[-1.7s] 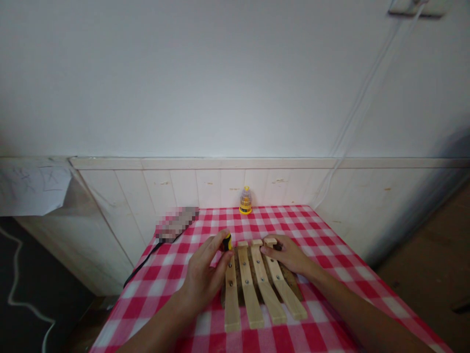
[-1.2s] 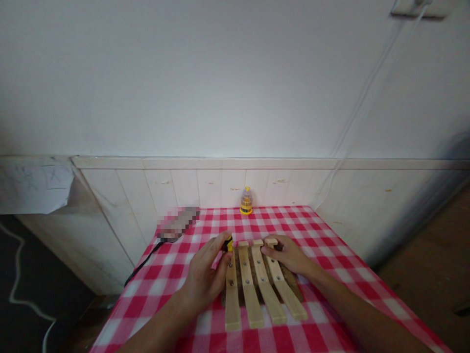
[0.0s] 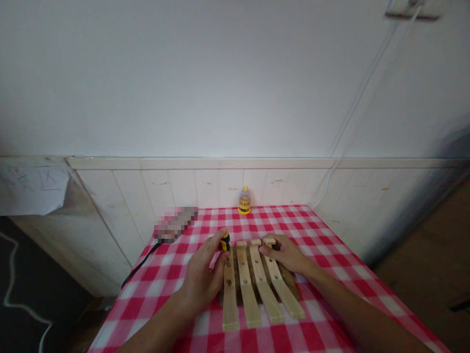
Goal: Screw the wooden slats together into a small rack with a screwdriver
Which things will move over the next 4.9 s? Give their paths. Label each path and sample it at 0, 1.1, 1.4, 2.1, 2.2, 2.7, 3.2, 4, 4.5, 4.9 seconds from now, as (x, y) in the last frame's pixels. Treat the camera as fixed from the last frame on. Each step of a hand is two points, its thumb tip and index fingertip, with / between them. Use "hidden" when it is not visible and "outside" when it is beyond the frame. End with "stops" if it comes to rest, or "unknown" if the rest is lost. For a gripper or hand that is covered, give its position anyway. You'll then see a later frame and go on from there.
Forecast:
yellow and black screwdriver: (225, 244) (216, 251) (216, 250) (216, 244) (216, 243) (219, 244) (224, 245) stops
left hand: (222, 251)/(223, 230) (214, 262)/(210, 237) (213, 260)/(208, 236) (216, 254)/(209, 231) (216, 253)/(209, 230) (218, 254)/(211, 232) (224, 254)/(223, 234) (220, 254)/(221, 232) (223, 251)/(220, 231) (223, 251)/(220, 229)
right hand: (258, 248)/(269, 252) (276, 232)/(269, 217) (247, 265)/(239, 235) (232, 260)/(234, 250) (232, 259)/(235, 251) (233, 259)/(234, 248) stops

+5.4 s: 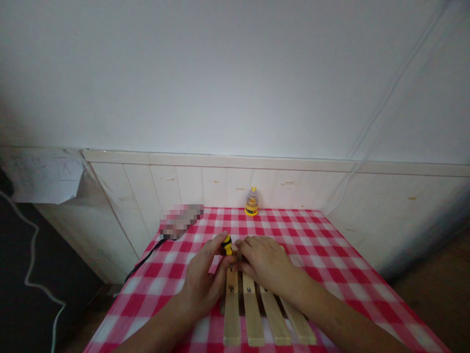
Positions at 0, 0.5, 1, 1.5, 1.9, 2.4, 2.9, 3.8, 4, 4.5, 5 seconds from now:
yellow and black screwdriver: (228, 247) (227, 249) (226, 250) (226, 250) (226, 246) (228, 249) (227, 263) stops
left hand: (225, 257)/(224, 234) (224, 259)/(222, 236) (222, 260)/(220, 237) (222, 259)/(219, 236) (225, 255)/(219, 233) (224, 260)/(223, 237) (222, 275)/(219, 249) stops
right hand: (238, 261)/(238, 251) (238, 263)/(238, 250) (239, 262)/(238, 250) (239, 263)/(238, 249) (237, 264)/(238, 250) (239, 264)/(238, 250) (239, 264)/(240, 254) (259, 275)/(252, 281) (284, 245)/(280, 242) (267, 271)/(256, 276) unknown

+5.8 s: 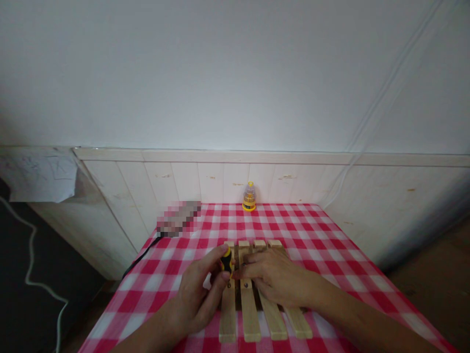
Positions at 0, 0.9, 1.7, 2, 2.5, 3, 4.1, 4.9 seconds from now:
yellow and black screwdriver: (227, 262) (225, 260) (228, 261) (227, 261) (227, 266) (222, 260) (219, 245) (225, 247)
left hand: (220, 275)/(220, 246) (219, 270)/(220, 245) (227, 272)/(225, 245) (224, 273)/(221, 242) (228, 274)/(223, 250) (219, 273)/(214, 244) (219, 253)/(211, 229) (220, 258)/(218, 235)

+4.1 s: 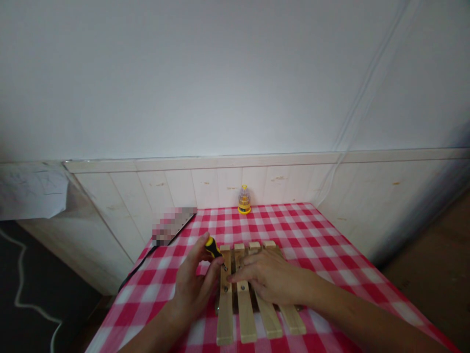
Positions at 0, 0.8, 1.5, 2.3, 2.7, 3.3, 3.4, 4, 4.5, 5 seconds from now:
left hand: (215, 258)/(205, 235) (216, 263)/(212, 239) (218, 259)/(214, 236) (219, 260)/(217, 240) (216, 259)/(213, 237) (221, 261)/(222, 244) (219, 260)/(220, 242) (217, 260)/(215, 239) stops

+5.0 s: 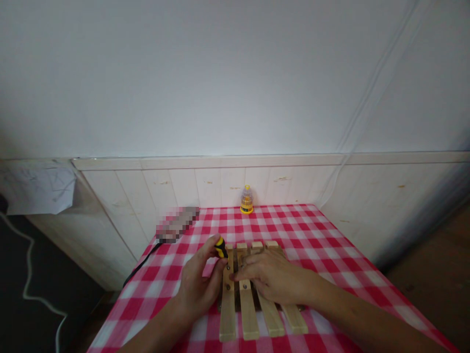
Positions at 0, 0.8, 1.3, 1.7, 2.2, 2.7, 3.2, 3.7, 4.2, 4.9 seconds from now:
yellow and black screwdriver: (222, 249) (220, 262) (221, 263) (221, 262) (222, 262) (222, 262) (223, 263) (222, 261) (215, 251) (223, 251)
left hand: (219, 259)/(216, 237) (219, 272)/(211, 249) (219, 273)/(217, 251) (216, 275)/(213, 247) (220, 273)/(217, 248) unknown

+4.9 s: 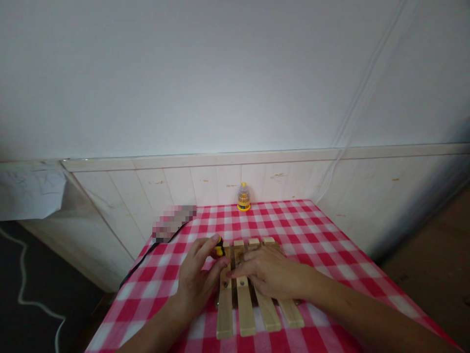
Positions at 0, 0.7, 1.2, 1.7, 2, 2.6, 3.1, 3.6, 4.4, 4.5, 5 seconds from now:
yellow and black screwdriver: (219, 249) (221, 248) (221, 250) (220, 249) (221, 251) (219, 249) (220, 248) (212, 254) (217, 260) stops
left hand: (221, 255)/(218, 237) (217, 258)/(215, 237) (219, 258)/(218, 239) (218, 259)/(216, 240) (221, 257)/(219, 241) (217, 258)/(212, 236) (215, 257)/(213, 237) (212, 266)/(204, 241) (220, 265)/(218, 246) (218, 266)/(217, 245) (212, 270)/(212, 248)

